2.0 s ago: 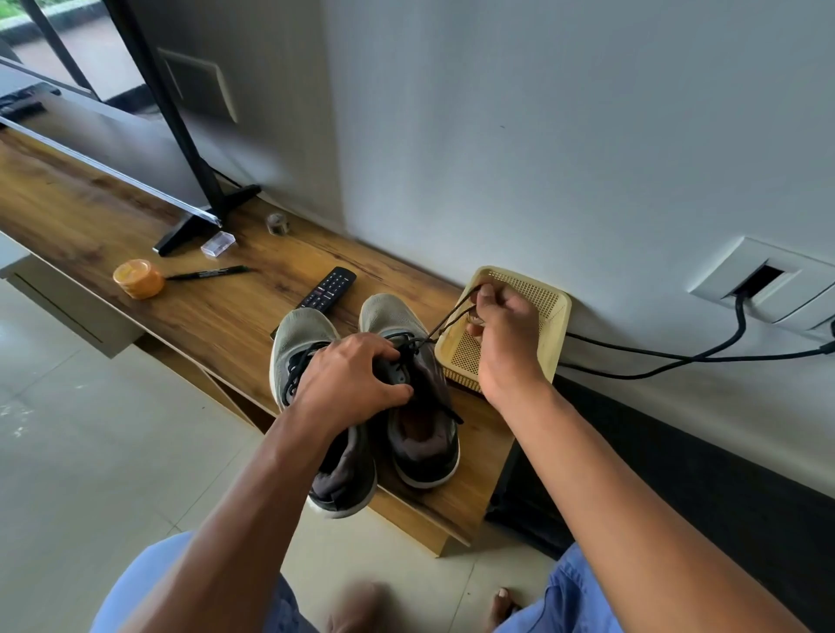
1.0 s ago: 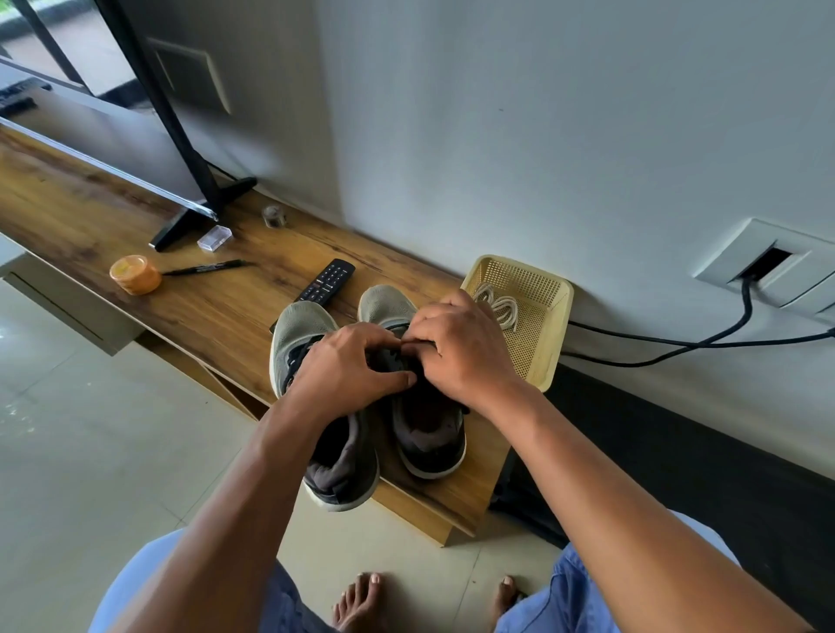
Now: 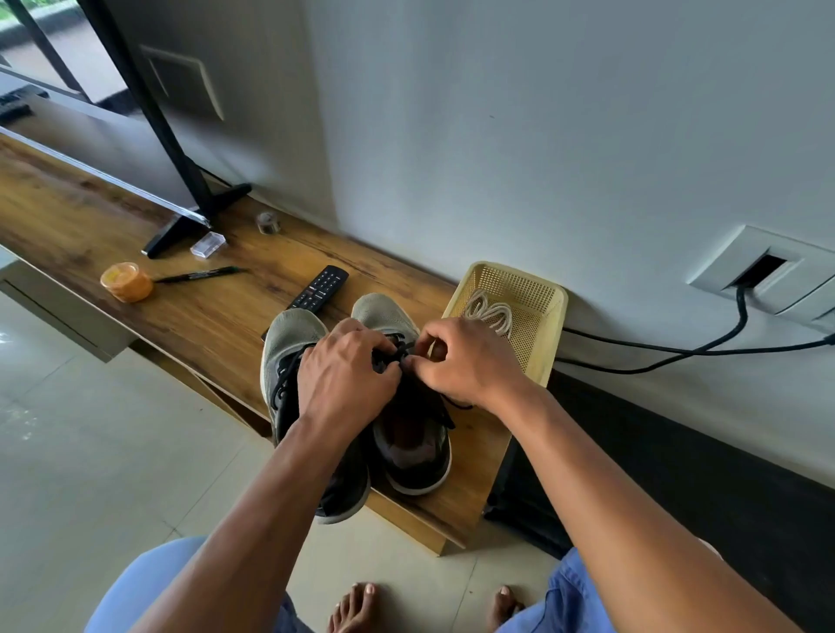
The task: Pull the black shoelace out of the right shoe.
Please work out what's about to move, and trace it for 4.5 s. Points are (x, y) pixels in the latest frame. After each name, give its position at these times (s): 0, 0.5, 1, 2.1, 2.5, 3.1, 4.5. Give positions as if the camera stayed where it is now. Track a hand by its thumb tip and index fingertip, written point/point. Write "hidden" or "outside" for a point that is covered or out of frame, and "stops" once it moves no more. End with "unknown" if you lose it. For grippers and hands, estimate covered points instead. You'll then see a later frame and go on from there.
left hand: (397, 360)/(394, 349) (391, 347)/(391, 342) (386, 354)/(388, 329) (393, 344)/(395, 343) (372, 333)/(378, 333) (392, 363)/(397, 357) (382, 363)/(396, 346)
right hand: (400, 359)/(420, 355) (394, 357)/(399, 342) (398, 354)/(407, 351) (390, 372)/(422, 376) (382, 391)/(419, 392) (393, 389)/(418, 397) (395, 383)/(419, 389)

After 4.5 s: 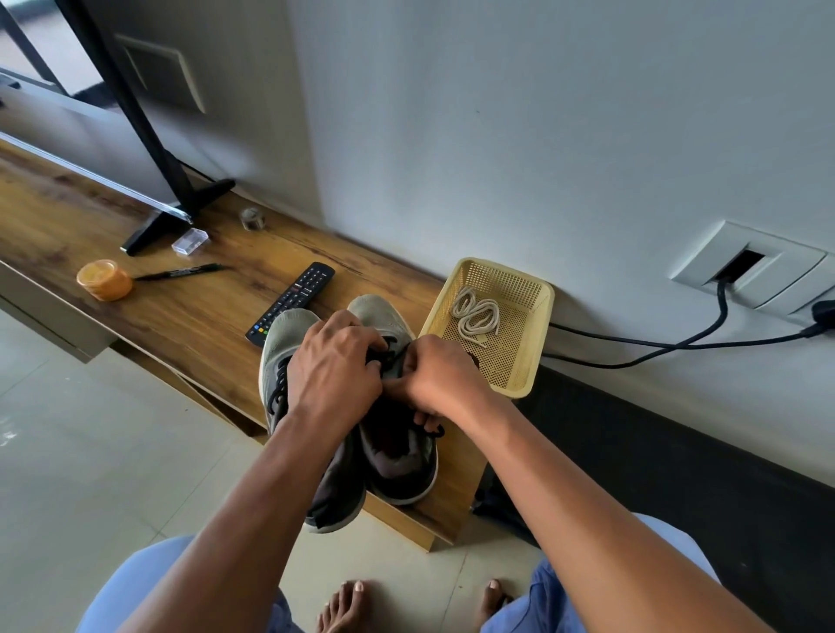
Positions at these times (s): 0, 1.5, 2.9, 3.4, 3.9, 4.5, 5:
black shoelace: (388, 352) (425, 349) (339, 324) (373, 351) (385, 361) (352, 323) (383, 355)
left hand: (369, 360)/(382, 343) (376, 365)/(392, 343) (278, 275)/(281, 266) (351, 319)/(361, 300) (375, 357)/(372, 354) (299, 270)/(304, 266) (364, 326)/(377, 307)
right hand: (382, 380)/(407, 386) (380, 384)/(392, 380) (371, 380)/(384, 380) (370, 381)/(381, 382) (387, 390)/(398, 395) (378, 385)/(389, 385) (376, 391)/(387, 391)

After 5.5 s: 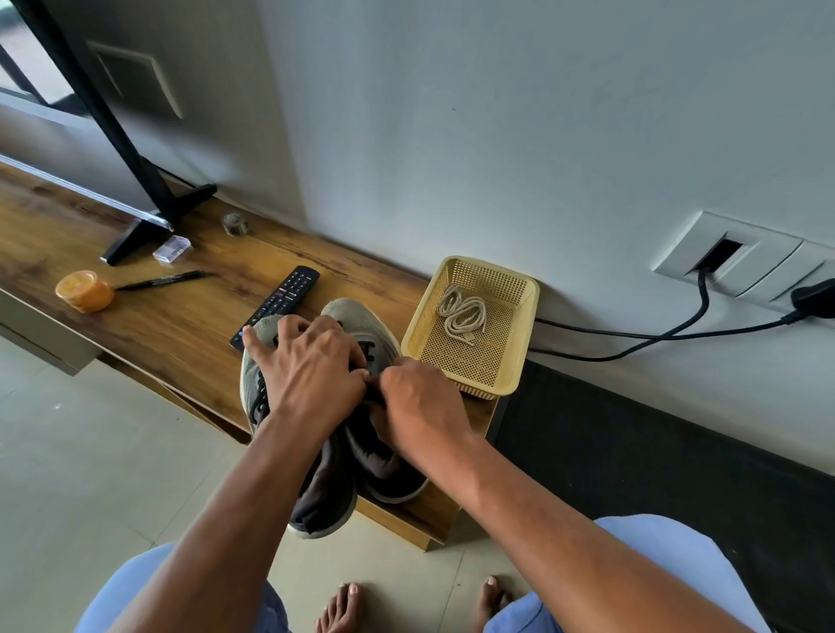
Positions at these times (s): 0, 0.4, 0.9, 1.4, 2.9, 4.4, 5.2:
black shoelace: (368, 359) (345, 307) (335, 344) (383, 293) (372, 322) (379, 345) (377, 341)
left hand: (363, 367)/(355, 366) (346, 302)/(347, 300) (309, 286)/(310, 281) (367, 297)/(367, 292) (355, 325)/(366, 275) (376, 350)/(359, 342) (390, 357)/(373, 341)
right hand: (372, 389)/(380, 388) (365, 394)/(381, 391) (357, 361)/(369, 334) (337, 367)/(331, 356) (364, 334)/(373, 344) (368, 345)/(371, 340) (400, 338)/(393, 324)

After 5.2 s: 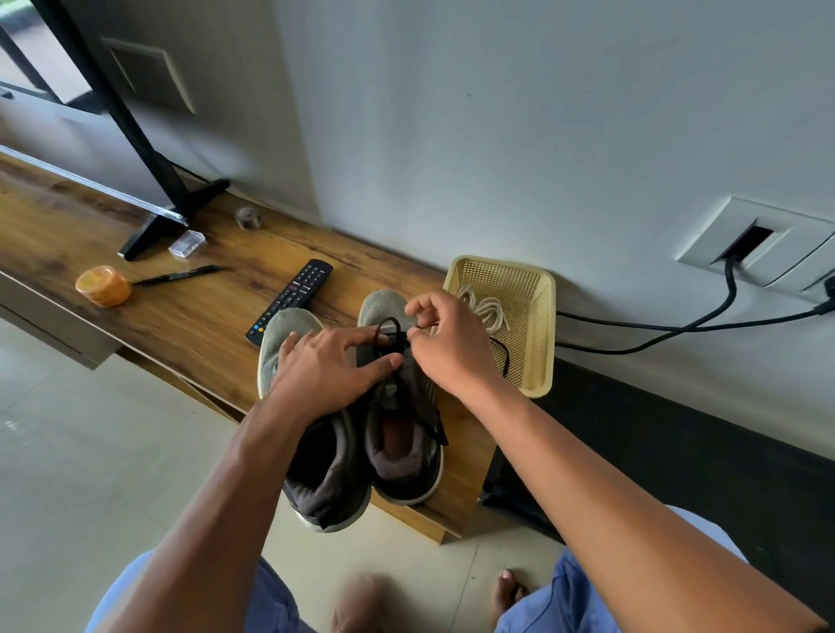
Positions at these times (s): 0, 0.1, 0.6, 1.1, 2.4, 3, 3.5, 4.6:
black shoelace: (393, 334) (391, 335) (382, 335) (409, 329) (410, 332) (378, 348) (405, 333) (397, 342)
left hand: (406, 349)/(388, 334) (404, 351)/(388, 336) (398, 354)/(386, 332) (400, 357)/(382, 336) (399, 357)/(378, 338) (402, 364)/(376, 337) (405, 363)/(376, 338) (409, 376)/(379, 337)
right hand: (415, 330)/(408, 317) (412, 331)/(384, 317) (392, 348)/(373, 344) (436, 281)/(425, 284) (442, 281)/(435, 277) (383, 352)/(374, 337) (432, 307)/(418, 290) (399, 324)/(394, 320)

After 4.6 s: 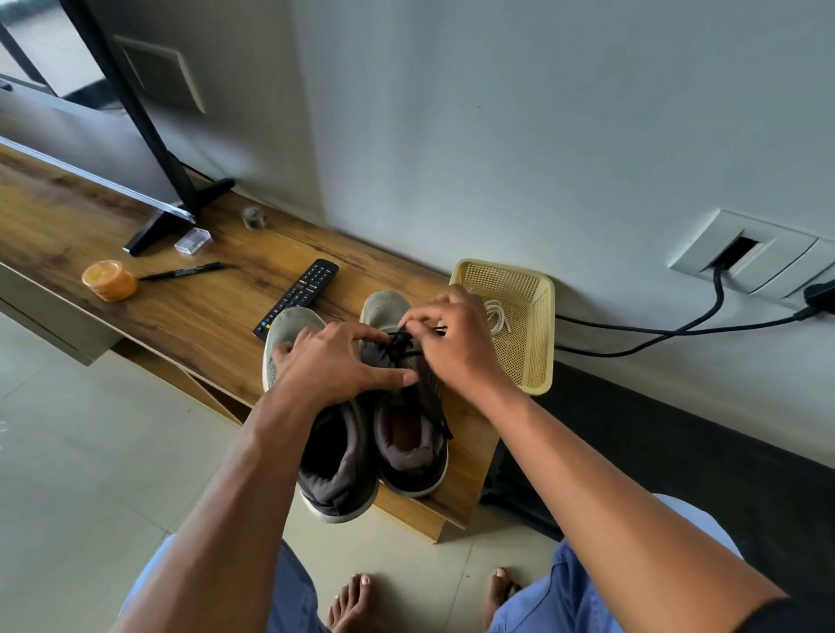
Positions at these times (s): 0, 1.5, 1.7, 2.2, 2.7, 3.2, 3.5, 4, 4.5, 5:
black shoelace: (406, 339) (396, 335) (392, 341) (437, 338) (445, 337) (404, 341) (409, 331) (394, 349) (393, 341) (397, 335)
left hand: (419, 371)/(388, 334) (416, 373)/(385, 335) (412, 373)/(384, 335) (419, 371)/(384, 338) (404, 360)/(384, 338) (384, 346)/(384, 337) (372, 338)/(374, 337) (368, 329)/(368, 330) (369, 328)/(373, 326) (403, 346)/(402, 323)
right hand: (408, 322)/(403, 318) (413, 339)/(383, 326) (398, 347)/(383, 331) (462, 271)/(450, 276) (445, 292)/(445, 327) (415, 338)/(403, 326) (424, 315)/(417, 318) (405, 367)/(392, 340) (391, 345)/(394, 334) (399, 334)/(406, 342)

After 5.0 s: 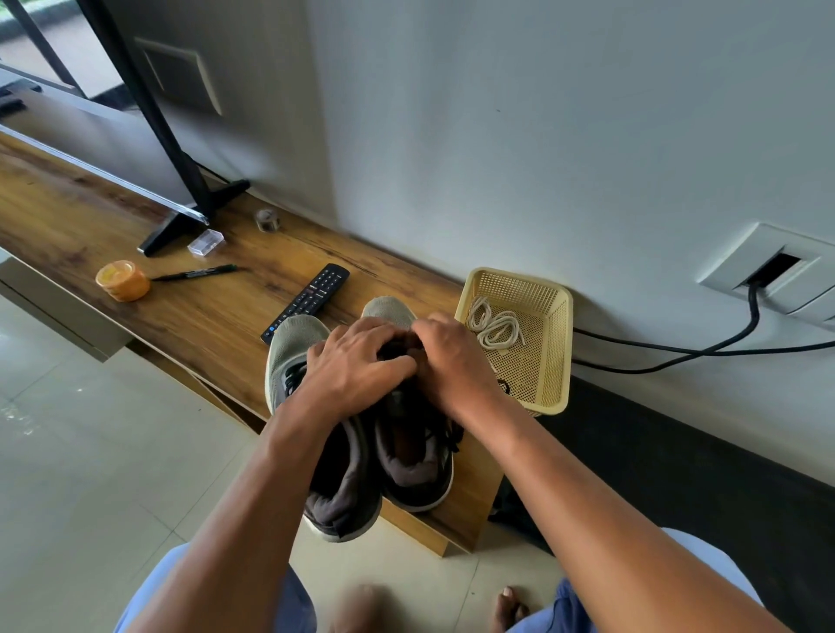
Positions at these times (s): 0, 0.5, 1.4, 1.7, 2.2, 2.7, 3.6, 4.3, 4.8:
black shoelace: (406, 347) (400, 354) (400, 365) (401, 365) (415, 361) (413, 361) (415, 350) (416, 346) (412, 357)
left hand: (411, 359)/(412, 334) (416, 371)/(408, 333) (438, 392)/(415, 338) (435, 396)/(427, 358) (437, 393)/(423, 340) (438, 387)/(419, 338) (426, 385)/(410, 328) (389, 351)/(400, 336) (384, 338)/(388, 339)
right hand: (408, 346)/(414, 354) (414, 352)/(408, 347) (408, 355)/(407, 357) (416, 354)/(408, 352) (426, 360)/(415, 348) (413, 357)/(409, 347) (416, 341)/(415, 342) (433, 334)/(425, 328) (445, 370)/(422, 360)

